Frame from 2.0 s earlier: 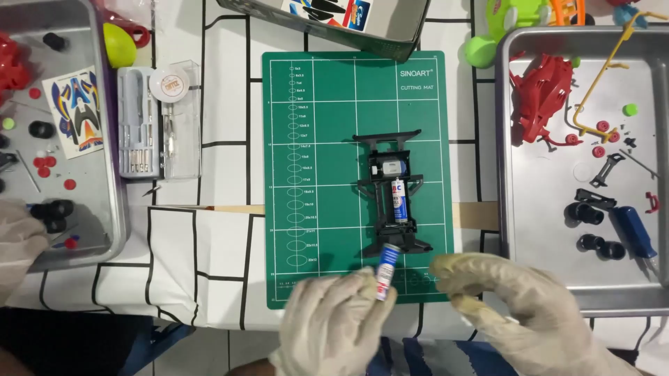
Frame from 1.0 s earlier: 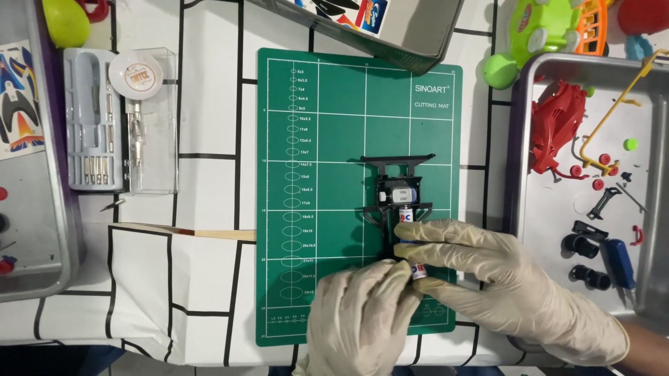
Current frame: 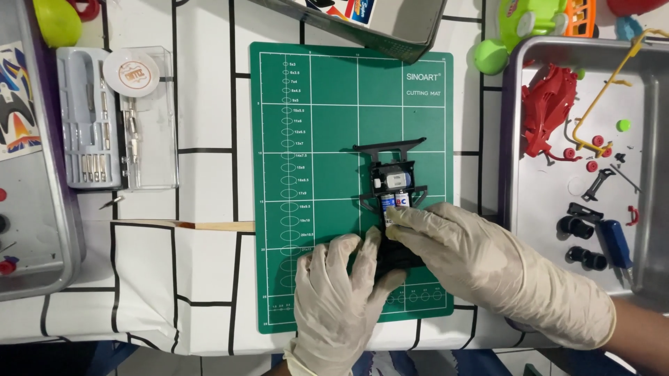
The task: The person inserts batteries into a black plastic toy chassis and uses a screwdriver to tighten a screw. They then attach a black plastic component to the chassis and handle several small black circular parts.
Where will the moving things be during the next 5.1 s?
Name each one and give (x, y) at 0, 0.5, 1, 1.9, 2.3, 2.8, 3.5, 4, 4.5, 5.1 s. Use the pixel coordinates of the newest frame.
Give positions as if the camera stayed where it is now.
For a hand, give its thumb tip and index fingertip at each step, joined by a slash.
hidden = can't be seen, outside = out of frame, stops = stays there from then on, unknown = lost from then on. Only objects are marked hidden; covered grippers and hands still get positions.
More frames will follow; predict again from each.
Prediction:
black toy car chassis: (393, 206) (405, 218) (407, 235) (412, 247) (402, 234) (401, 234) (411, 248) (401, 261) (402, 256) (402, 252)
blue and white AA battery: (388, 211) (403, 240) (418, 234) (420, 236) (410, 228) (409, 229) (418, 239) (412, 251) (413, 248) (411, 246)
blue and white AA battery: (402, 209) (402, 209) (397, 213) (393, 227) (386, 223) (383, 222) (389, 227) (386, 240) stops
blue-handled screwdriver: (616, 249) (616, 249) (616, 249) (616, 249) (616, 249) (619, 243) (625, 234) (535, 338) (486, 253) (477, 259)
left hand: (409, 272)/(371, 232) (341, 234)/(430, 195) (405, 266)/(367, 226) (434, 235)/(431, 204) (424, 233)/(417, 204) (423, 231)/(415, 222) (431, 238)/(425, 228) (421, 250)/(400, 256) (422, 248)/(380, 256) (418, 247)/(382, 256)
right hand: (434, 232)/(401, 230) (471, 356)/(449, 342) (462, 352)/(460, 334) (457, 284)/(461, 243) (463, 305)/(486, 287) (617, 269)/(648, 237) (623, 243)/(635, 231) (532, 359)/(513, 331) (476, 258)/(476, 238) (465, 265)/(461, 247)

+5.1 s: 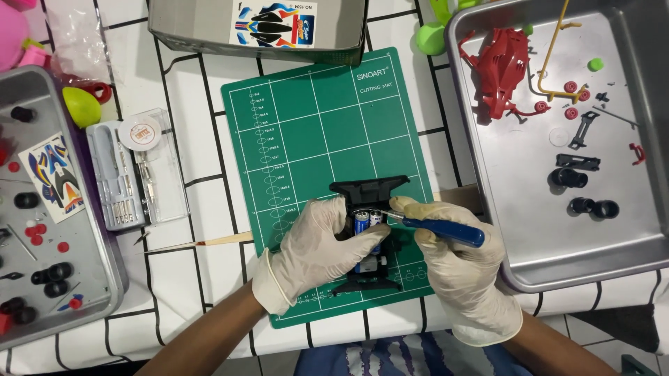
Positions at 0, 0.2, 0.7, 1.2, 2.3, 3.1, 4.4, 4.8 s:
left hand: (387, 229)/(353, 243) (387, 229)/(348, 242) (387, 230)/(377, 231) (387, 230)/(364, 241) (387, 230)/(359, 237) (387, 231)/(351, 241) (387, 231)/(379, 231) (377, 246)/(370, 234)

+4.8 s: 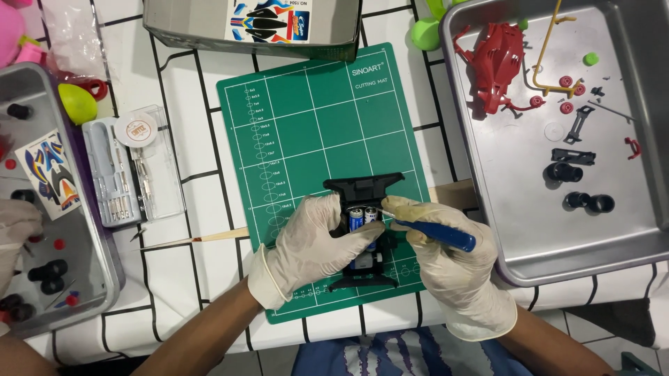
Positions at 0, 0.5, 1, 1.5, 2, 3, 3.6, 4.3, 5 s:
left hand: (372, 241)/(365, 230) (373, 232)/(371, 232) (382, 226)/(347, 240) (383, 226)/(367, 236) (383, 225)/(365, 238) (382, 227)/(347, 240) (382, 227)/(366, 235) (382, 228)/(350, 240) (381, 228)/(346, 239)

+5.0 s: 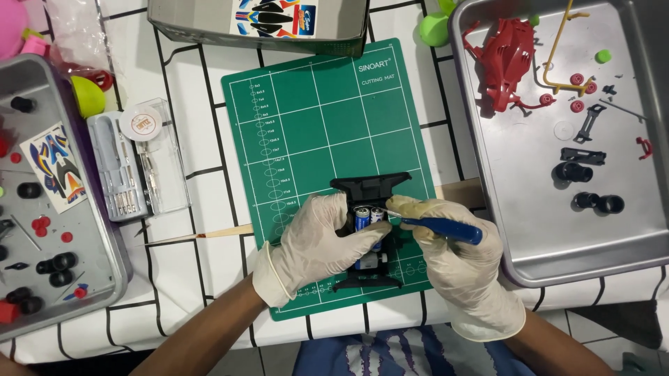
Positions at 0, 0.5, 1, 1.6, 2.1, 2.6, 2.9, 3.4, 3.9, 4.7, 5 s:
blue and white AA battery: (376, 225) (377, 224) (377, 224) (377, 225) (377, 225) (377, 225) (379, 225) (373, 231) (374, 237) (389, 249) (387, 242)
blue-handled screwdriver: (438, 226) (438, 228) (438, 229) (438, 229) (438, 229) (436, 228) (493, 275) (507, 186) (504, 201) stops
left hand: (387, 227)/(351, 237) (387, 228)/(346, 237) (388, 226)/(354, 238) (387, 226)/(348, 236) (388, 226)/(351, 236) (385, 230)/(356, 240) (392, 227)/(341, 234) (373, 210)/(333, 223) (359, 195)/(328, 225) (360, 193)/(337, 223) (361, 195)/(340, 227)
right hand: (417, 233)/(413, 218) (418, 233)/(413, 218) (418, 233)/(412, 217) (417, 233)/(412, 219) (417, 233)/(413, 218) (410, 231)/(413, 214) (467, 272)/(461, 251) (493, 204)/(508, 211) (384, 257)/(381, 229) (373, 251)/(366, 218) (369, 240)/(353, 209)

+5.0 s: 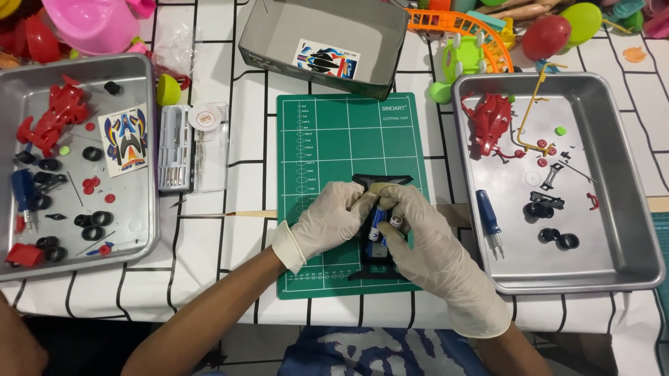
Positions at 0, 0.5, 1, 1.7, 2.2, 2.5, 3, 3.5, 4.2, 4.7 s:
black toy car chassis: (380, 228) (379, 228) (373, 235) (378, 191) (365, 247) (380, 232) (391, 228) (380, 224) (367, 217) (370, 219)
blue and white AA battery: (395, 226) (397, 227) (164, 195) (152, 199) (144, 201) stops
blue and white AA battery: (376, 225) (381, 236) (159, 194) (152, 195) (132, 207) stops
black plastic retaining clip: (551, 175) (551, 175) (551, 175) (551, 175) (551, 175) (551, 175) (551, 175) (545, 178) (399, 220) (364, 198)
left hand: (375, 193)/(355, 217) (377, 191)/(351, 212) (333, 184)/(307, 206) (265, 189)/(248, 212) (346, 183)/(323, 204) (374, 193)/(351, 212) (389, 198)/(370, 219) (379, 192)/(356, 207) (350, 188)/(324, 205) (351, 208)/(341, 204)
right hand: (381, 221)/(375, 190) (388, 230)/(378, 217) (148, 194)/(131, 189) (143, 179)/(137, 184) (252, 214)/(243, 228) (577, 183)/(560, 148) (583, 202)/(570, 183) (551, 193)/(547, 160) (422, 235)/(421, 211) (375, 211)/(372, 191)

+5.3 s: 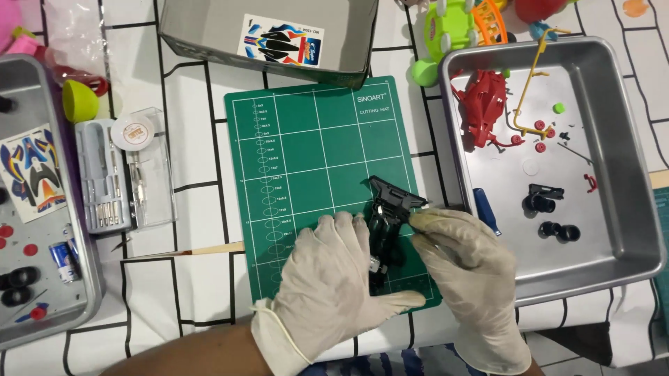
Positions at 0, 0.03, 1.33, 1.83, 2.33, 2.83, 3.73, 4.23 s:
black toy car chassis: (385, 230) (386, 231) (358, 220) (355, 220) (351, 221) (352, 218) (352, 220) (350, 224)
left hand: (427, 305)/(347, 229) (422, 301)/(347, 231) (348, 262)/(351, 184) (351, 261)/(352, 180) (355, 262)/(350, 179) (355, 263)/(352, 177) (356, 258)/(350, 178) (358, 254)/(352, 180)
right hand: (409, 246)/(417, 221) (413, 247)/(420, 225) (384, 296)/(374, 262) (378, 267)/(388, 229) (357, 241)/(363, 197) (359, 235)/(364, 198) (362, 234)/(367, 185) (355, 244)/(360, 208)

